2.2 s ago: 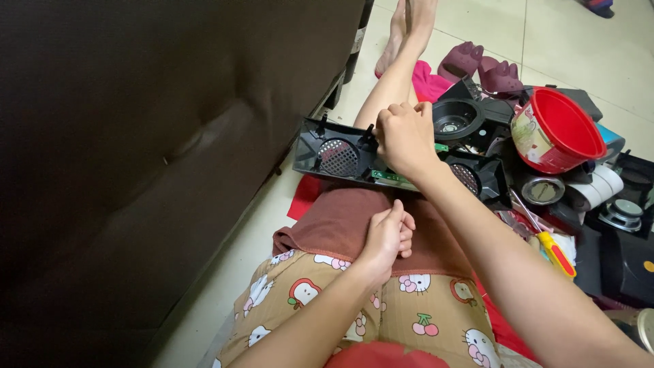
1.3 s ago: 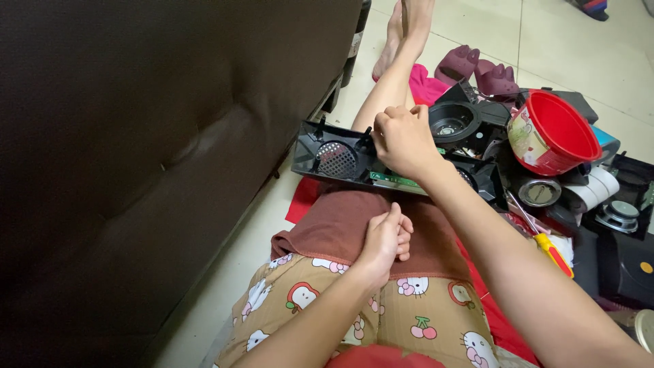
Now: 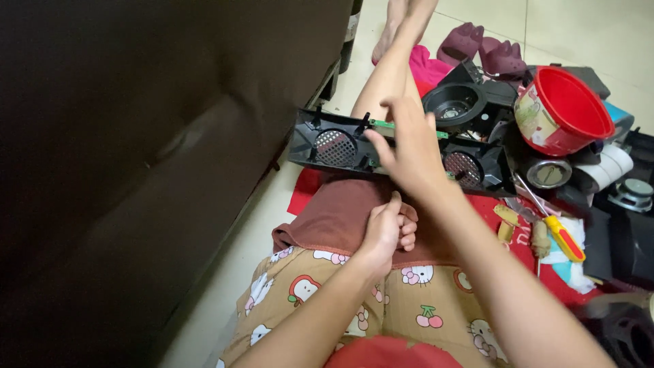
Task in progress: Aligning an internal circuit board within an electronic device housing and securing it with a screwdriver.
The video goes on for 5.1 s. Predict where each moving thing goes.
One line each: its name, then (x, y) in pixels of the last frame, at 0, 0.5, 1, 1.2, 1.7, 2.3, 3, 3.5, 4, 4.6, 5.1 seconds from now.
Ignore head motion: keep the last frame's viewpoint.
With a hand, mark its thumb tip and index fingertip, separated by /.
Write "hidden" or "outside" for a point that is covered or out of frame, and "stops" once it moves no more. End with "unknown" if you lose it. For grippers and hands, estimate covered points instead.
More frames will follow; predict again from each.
left hand: (396, 194)/(413, 218) (385, 196)/(415, 212) (396, 196)/(418, 218) (412, 199)/(423, 219) (414, 206)/(422, 217) (410, 199)/(421, 206) (410, 201)/(419, 208) (410, 203)/(418, 211) (403, 200)/(422, 213) stops
right hand: (372, 134)/(383, 112) (396, 232)/(399, 227) (406, 221)/(411, 228) (425, 211)/(427, 220) (420, 210)/(421, 212) (421, 216)/(418, 205) (418, 216)/(417, 209) (421, 214)/(420, 209) (450, 196)/(448, 194) (454, 139)/(451, 133) (449, 139)/(447, 136)

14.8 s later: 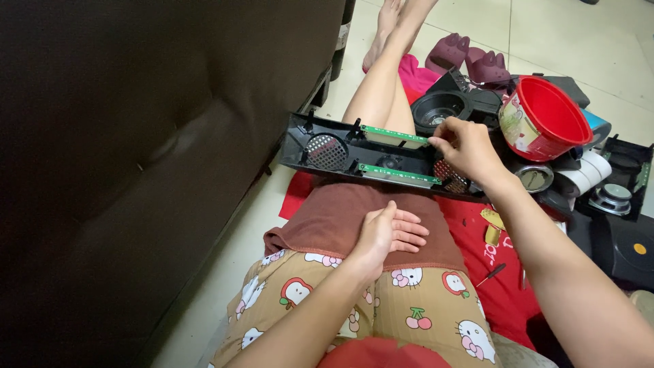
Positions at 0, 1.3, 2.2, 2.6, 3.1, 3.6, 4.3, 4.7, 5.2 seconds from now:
yellow and red screwdriver: hidden hidden hidden hidden hidden (534, 229) (541, 222) (472, 167) (390, 194)
left hand: (387, 202)/(415, 221) (387, 202)/(415, 222) (388, 202)/(416, 221) (388, 202)/(415, 221) (388, 203)/(415, 223) (391, 206)/(414, 225) (396, 206)/(416, 225) (408, 197)/(419, 217) (396, 200)/(406, 190)
right hand: (433, 145)/(438, 140) (434, 143)/(439, 142) (435, 143)/(441, 142) (434, 144)/(438, 141) (441, 144)/(451, 145) (547, 223)/(550, 225) (537, 237)/(551, 240) (464, 198)/(470, 185) (409, 208)/(400, 209)

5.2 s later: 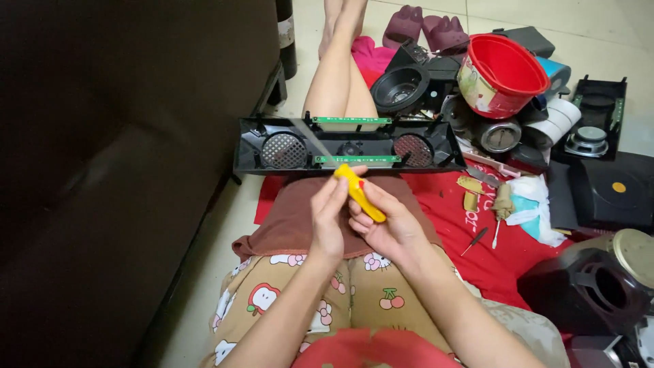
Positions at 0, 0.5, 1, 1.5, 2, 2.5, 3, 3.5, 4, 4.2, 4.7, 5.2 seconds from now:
yellow and red screwdriver: (345, 175) (361, 183) (407, 130) (384, 126) (373, 126) (348, 128) (334, 137) (349, 135) (342, 139) (344, 137) (332, 137) (339, 145)
left hand: (346, 179)/(358, 168) (369, 199)/(352, 177) (330, 173)/(317, 156) (326, 165)/(321, 160) (328, 164)/(323, 162) (328, 167)/(324, 164) (317, 175)/(317, 165) stops
right hand: (366, 184)/(359, 188) (385, 169)/(375, 174) (413, 113)/(417, 123) (383, 111)/(396, 113) (365, 116)/(378, 119) (330, 142)/(337, 83) (340, 138)/(345, 112) (337, 137)/(374, 101) (347, 149)/(359, 117) (333, 142)/(371, 121) (330, 146)/(356, 131) (335, 152)/(356, 133)

